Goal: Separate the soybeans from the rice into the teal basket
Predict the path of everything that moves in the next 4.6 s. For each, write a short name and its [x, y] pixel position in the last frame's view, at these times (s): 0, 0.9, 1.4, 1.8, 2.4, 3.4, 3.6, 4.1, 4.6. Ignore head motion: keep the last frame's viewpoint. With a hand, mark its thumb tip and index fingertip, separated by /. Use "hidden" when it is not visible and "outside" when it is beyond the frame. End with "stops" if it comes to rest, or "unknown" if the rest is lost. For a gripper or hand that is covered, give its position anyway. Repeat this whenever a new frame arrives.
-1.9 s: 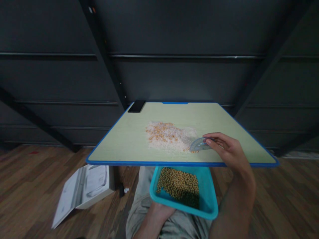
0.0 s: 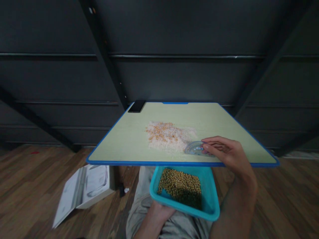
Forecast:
clear plastic protractor: [196, 148] [187, 150] [185, 155] [181, 154] [177, 146] [181, 144] [181, 145] [180, 149] [179, 153]
left hand: [171, 181]/[173, 179] [171, 179]/[176, 176] [172, 177]/[179, 175] [170, 176]/[177, 176] [170, 180]/[174, 176] [170, 179]/[173, 176] [170, 178]/[173, 175] [170, 177]/[176, 175] [172, 178]/[177, 174]
right hand: [205, 146]/[203, 142] [196, 148]/[193, 145] [194, 153]/[189, 149] [189, 152]/[186, 148] [186, 143]/[183, 143] [190, 142]/[187, 141] [189, 143]/[186, 141] [188, 146]/[185, 144] [187, 149]/[183, 147]

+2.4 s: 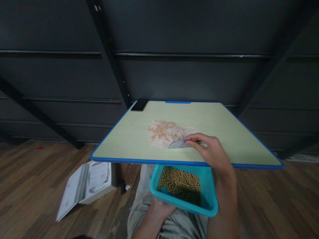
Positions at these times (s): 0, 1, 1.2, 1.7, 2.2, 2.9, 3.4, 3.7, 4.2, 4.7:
clear plastic protractor: [179, 144] [182, 143] [182, 143] [181, 147] [181, 151] [180, 154] [181, 154] [182, 154] [182, 154] [180, 142]
right hand: [188, 142]/[185, 142] [192, 141]/[189, 140] [191, 142]/[188, 140] [190, 145]/[186, 143] [188, 148]/[185, 146] [188, 150]/[184, 148] [189, 151]/[185, 148] [190, 151]/[186, 148] [189, 151]/[186, 149] [189, 139]/[186, 138]

